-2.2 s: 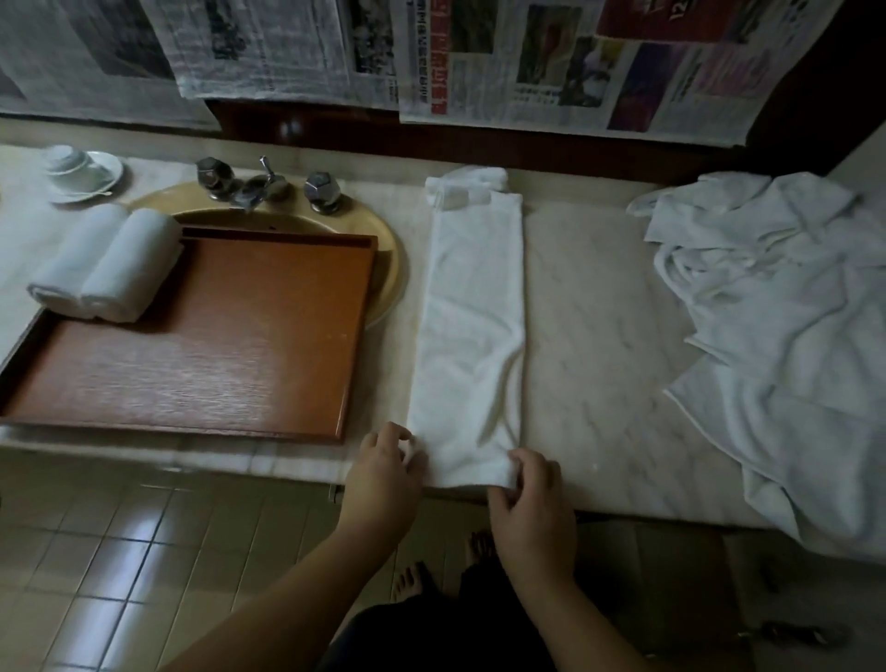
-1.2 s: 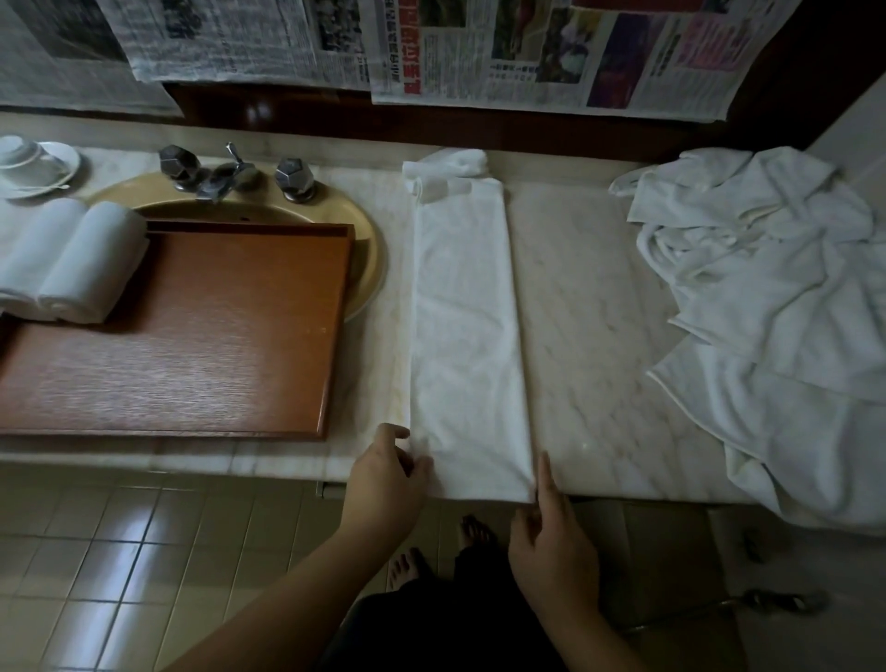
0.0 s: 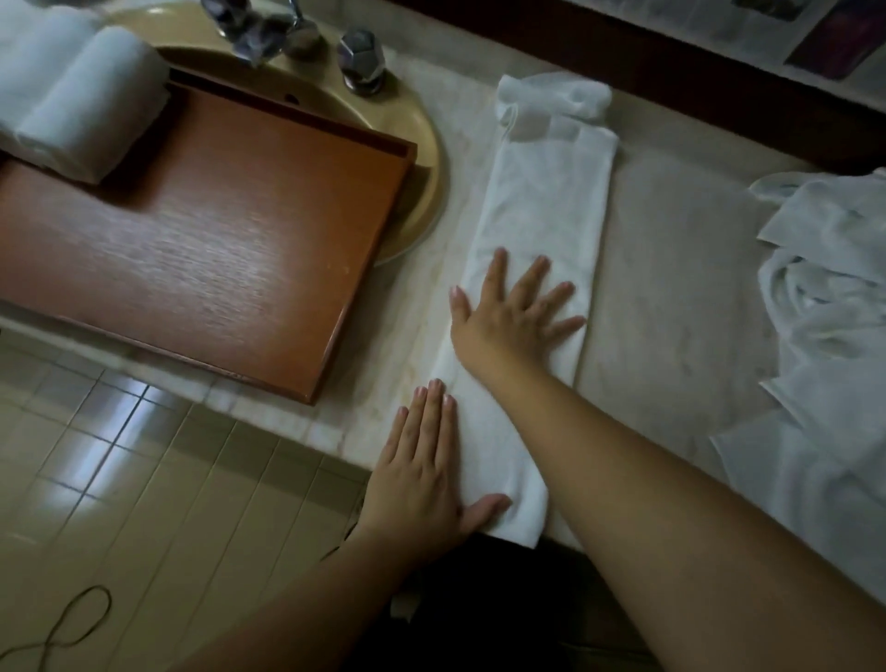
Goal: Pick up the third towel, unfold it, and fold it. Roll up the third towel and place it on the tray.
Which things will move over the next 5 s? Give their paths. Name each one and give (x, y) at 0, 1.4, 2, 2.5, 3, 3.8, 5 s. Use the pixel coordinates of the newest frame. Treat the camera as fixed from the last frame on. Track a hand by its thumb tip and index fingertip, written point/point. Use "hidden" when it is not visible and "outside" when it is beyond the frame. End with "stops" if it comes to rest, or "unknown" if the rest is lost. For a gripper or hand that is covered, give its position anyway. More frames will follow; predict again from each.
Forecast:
white hand towel: (533, 305) (520, 324) (525, 316) (527, 310) (532, 296) (530, 292) (540, 278)
left hand: (501, 493)/(440, 399) (420, 503)/(428, 478) (434, 460)/(436, 446) (422, 489)/(440, 460) (432, 440)/(436, 425) (443, 451)/(461, 426) (444, 415)/(447, 384)
right hand: (459, 289)/(508, 256) (525, 551)/(530, 505) (537, 496)/(546, 482) (536, 523)/(536, 488) (554, 469)/(550, 451) (546, 483)/(537, 453) (552, 451)/(545, 423)

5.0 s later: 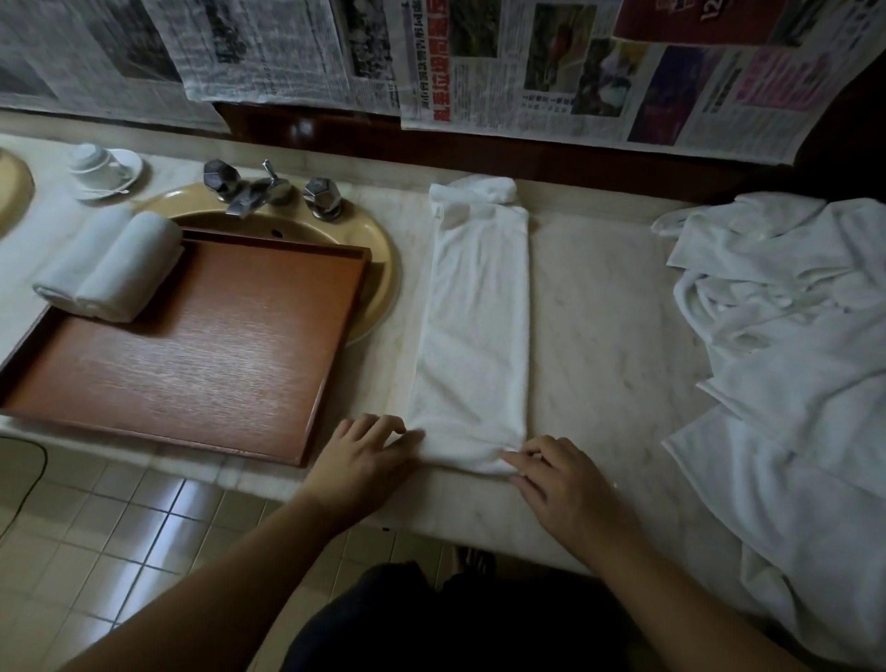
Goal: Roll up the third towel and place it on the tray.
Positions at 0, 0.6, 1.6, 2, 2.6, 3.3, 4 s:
white hand towel: (475, 330) (473, 321) (473, 312) (474, 311) (472, 325) (472, 315) (474, 310)
left hand: (414, 457)/(416, 431) (419, 420)/(425, 408) (432, 396)/(428, 398) (452, 429)/(447, 398) (439, 454)/(450, 428) (435, 417)/(431, 412) (426, 392)/(428, 392)
right hand: (516, 476)/(504, 451) (517, 438)/(503, 429) (513, 424)/(494, 414) (488, 441)/(490, 413) (494, 462)/(492, 437) (500, 418)/(511, 416) (514, 414)/(511, 409)

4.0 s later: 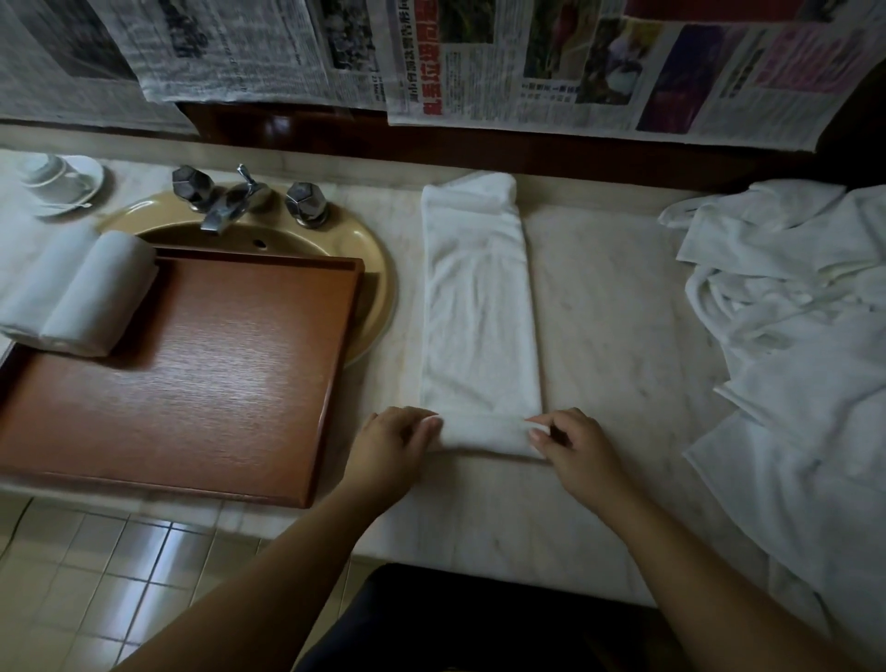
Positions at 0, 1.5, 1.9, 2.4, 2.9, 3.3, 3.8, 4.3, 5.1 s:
left hand: (435, 418)/(436, 416) (439, 419)/(441, 391) (438, 379)/(441, 373) (442, 418)/(444, 383) (442, 392)/(439, 379) (446, 399)/(438, 380) (449, 376)/(450, 377) (455, 394)/(448, 377) (455, 345)/(443, 341)
right hand: (528, 433)/(524, 428) (533, 427)/(530, 403) (528, 390)/(541, 388) (528, 443)/(525, 402) (532, 409)/(528, 395) (526, 410)/(531, 390) (538, 389)/(538, 389) (533, 405)/(536, 379) (540, 358)/(544, 356)

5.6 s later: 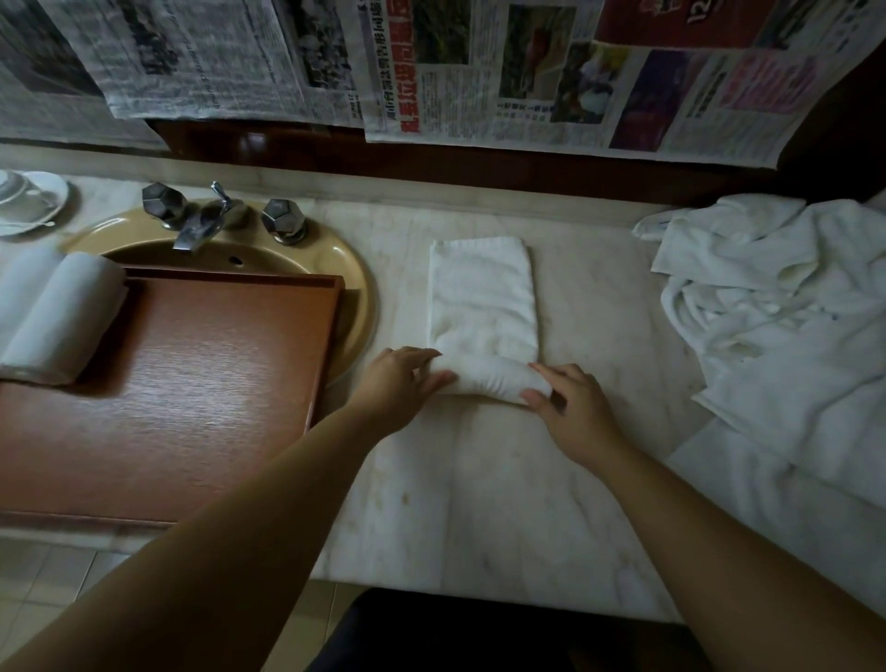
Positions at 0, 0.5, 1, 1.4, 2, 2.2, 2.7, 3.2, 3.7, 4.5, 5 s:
white hand towel: (485, 327) (478, 320) (475, 322) (477, 348) (478, 352) (481, 362) (488, 369) (489, 369) (491, 361) (499, 355) (498, 338)
left hand: (454, 372)/(436, 355) (452, 340)/(431, 341) (451, 372)/(439, 355) (437, 381)/(426, 368) (433, 362)/(429, 363) (453, 403)/(434, 378) (468, 377)/(437, 372) (464, 409)/(451, 376) (453, 364)/(447, 365) (457, 373)/(451, 338) (453, 312)/(446, 314)
right hand: (526, 394)/(533, 368) (528, 352)/(530, 360) (528, 343)/(553, 377) (523, 393)/(533, 376) (518, 367)/(530, 359) (526, 390)/(527, 377) (535, 385)/(532, 370) (544, 390)/(541, 371) (548, 365)/(538, 357) (531, 388)/(538, 350) (540, 331)/(539, 327)

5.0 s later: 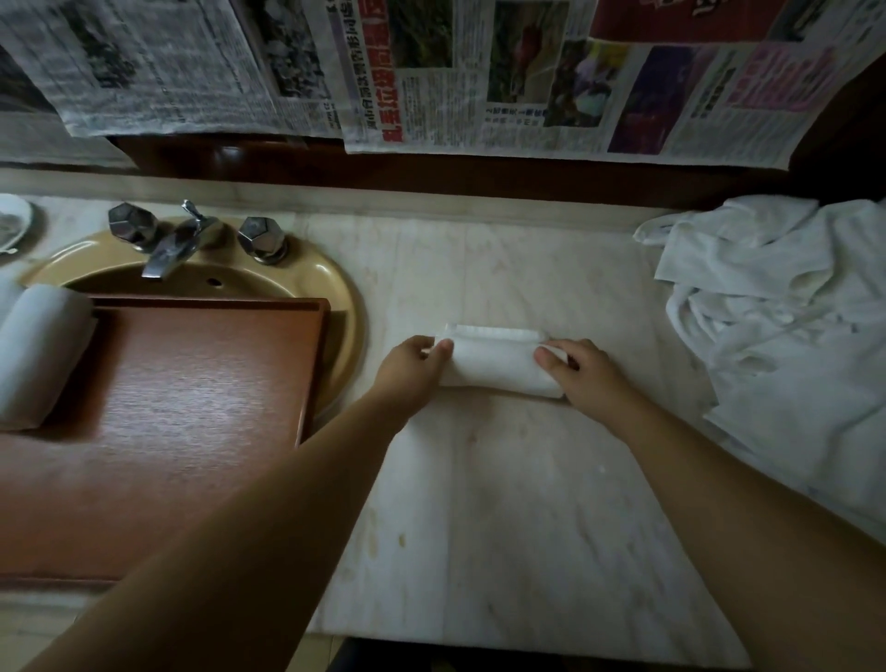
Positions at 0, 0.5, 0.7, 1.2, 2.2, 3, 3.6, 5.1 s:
white hand towel: (496, 363) (502, 409) (504, 418) (504, 432) (483, 412) (472, 423) (377, 475) outside
left hand: (446, 339)/(439, 339) (455, 421)/(459, 395) (455, 427)/(466, 403) (464, 441)/(458, 412) (465, 436)/(450, 386) (471, 385)/(459, 426) (379, 352)/(357, 353) outside
right hand: (539, 354)/(538, 347) (527, 443)/(539, 389) (529, 454)/(541, 401) (533, 445)/(533, 408) (505, 427)/(517, 384) (509, 452)/(505, 401) (403, 523)/(423, 395) (53, 339)/(127, 354)

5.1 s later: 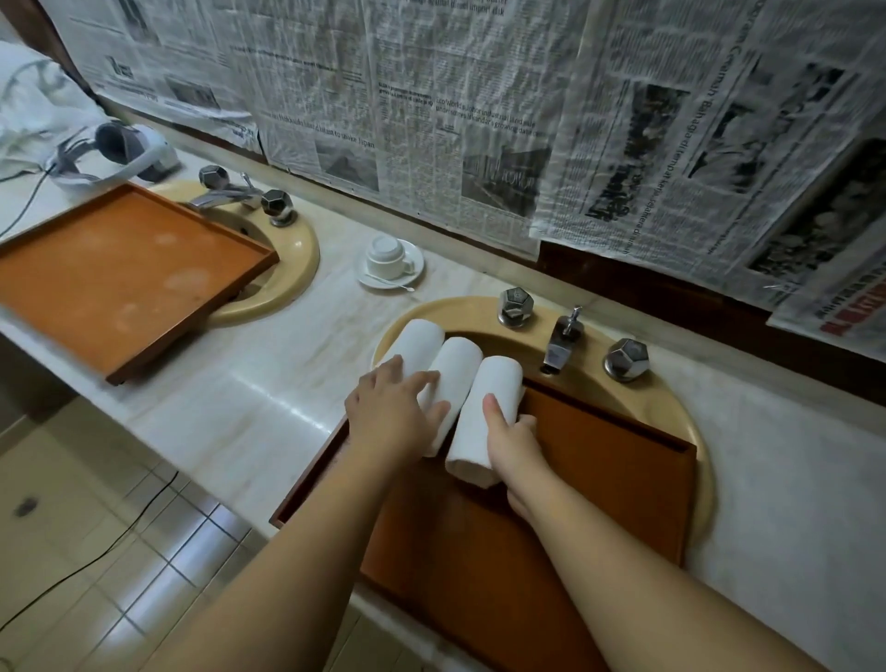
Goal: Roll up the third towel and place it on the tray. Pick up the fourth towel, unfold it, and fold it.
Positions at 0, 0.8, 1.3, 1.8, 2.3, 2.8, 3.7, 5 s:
white hand towel: (485, 420) (481, 416) (487, 421) (547, 446) hidden hidden hidden hidden
left hand: (449, 398)/(435, 372) (449, 396)/(437, 371) (449, 393)/(433, 368) (834, 594)/(812, 544) outside outside outside unknown
right hand: (492, 392)/(507, 416) (471, 394)/(508, 399) (507, 398)/(524, 394) (873, 570)/outside outside outside outside unknown

